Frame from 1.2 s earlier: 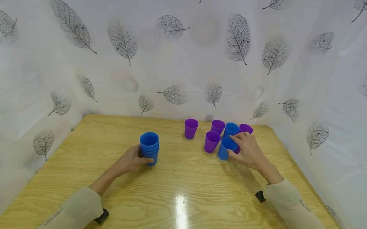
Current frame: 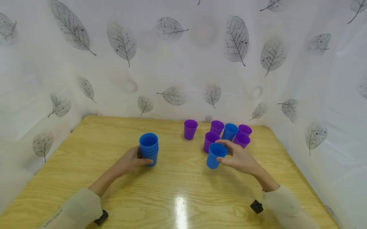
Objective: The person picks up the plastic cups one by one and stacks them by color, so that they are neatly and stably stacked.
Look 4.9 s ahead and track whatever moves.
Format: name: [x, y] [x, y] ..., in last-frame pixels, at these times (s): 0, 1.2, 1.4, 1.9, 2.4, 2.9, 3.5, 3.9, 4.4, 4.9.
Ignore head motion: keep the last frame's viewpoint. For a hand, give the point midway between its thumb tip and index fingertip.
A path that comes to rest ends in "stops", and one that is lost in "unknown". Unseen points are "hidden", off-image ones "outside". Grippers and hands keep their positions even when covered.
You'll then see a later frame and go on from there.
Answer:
blue plastic cup: [216, 156] [183, 142] [176, 141] [160, 133] [151, 127] [150, 130] [148, 138] stops
right hand: [216, 152] [182, 137] [175, 135] [159, 127] [149, 122] [149, 125] [164, 126] [180, 124] [201, 121] [224, 120]

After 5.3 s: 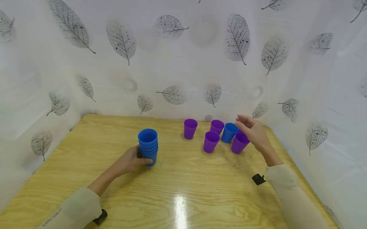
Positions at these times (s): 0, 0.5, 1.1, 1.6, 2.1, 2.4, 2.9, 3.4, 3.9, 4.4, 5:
blue plastic cup: [229, 132] [229, 132] [229, 132] [230, 132] [233, 128] [236, 122] [238, 124] [237, 134] [224, 145] [203, 147] [174, 138]
right hand: [237, 120] [238, 122] [232, 125] [230, 127] [234, 123] [237, 118] [240, 119] [237, 129] [223, 140] [201, 143] [171, 133]

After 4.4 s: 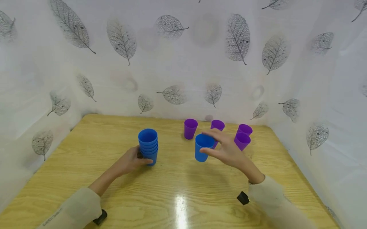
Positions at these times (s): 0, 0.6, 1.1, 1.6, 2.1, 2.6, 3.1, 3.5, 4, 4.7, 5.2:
stack of blue plastic cups: [149, 152] [148, 152] [149, 152] [149, 152] [149, 152] [149, 152] [149, 150] [149, 150] [149, 149] [149, 149] [145, 145]
blue plastic cup: [203, 147] [174, 138] [154, 126] [150, 122] [150, 126] [150, 128] [147, 134] [147, 134] [147, 134] [148, 134] [143, 130]
right hand: [201, 143] [171, 133] [151, 120] [146, 115] [146, 121] [148, 123] [164, 126] [177, 134] [197, 142] [221, 149] [237, 153]

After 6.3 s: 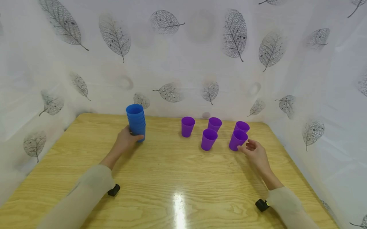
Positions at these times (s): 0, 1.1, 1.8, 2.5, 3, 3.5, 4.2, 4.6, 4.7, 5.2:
stack of blue plastic cups: [137, 127] [136, 119] stops
blue plastic cup: [135, 111] [133, 103] stops
left hand: [137, 130] [136, 123] [129, 122] [138, 126] [164, 129] [187, 134] [205, 136] [208, 135] [209, 135] [213, 138]
right hand: [244, 143] [238, 137] [237, 138] [236, 140] [236, 140] [233, 142] stops

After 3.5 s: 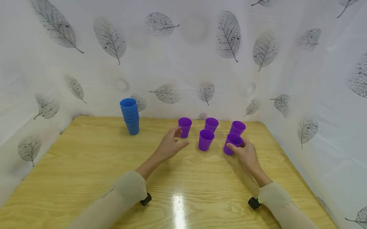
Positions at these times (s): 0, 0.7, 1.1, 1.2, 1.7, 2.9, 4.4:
purple plastic cup: [205, 139] [205, 139] [206, 139] [206, 139] [207, 141] [182, 151] [160, 154]
purple plastic cup: [232, 144] [232, 145] [231, 145] [231, 145] [231, 145] [213, 149] [190, 141]
left hand: [184, 135] [202, 137] [205, 135] [206, 135] [209, 138] [184, 148] [162, 150]
right hand: [230, 142] [229, 144] [229, 144] [229, 144] [229, 144] [210, 148] [187, 140]

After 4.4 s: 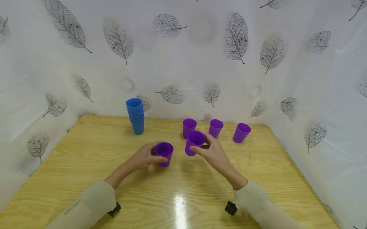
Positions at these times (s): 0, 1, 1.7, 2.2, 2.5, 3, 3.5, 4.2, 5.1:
purple plastic cup: [194, 142] [167, 136] [166, 140] [167, 141] [164, 147] stops
right hand: [192, 141] [165, 133] [163, 137] [165, 139] [168, 138] [180, 137] [192, 139] [205, 141] [205, 138]

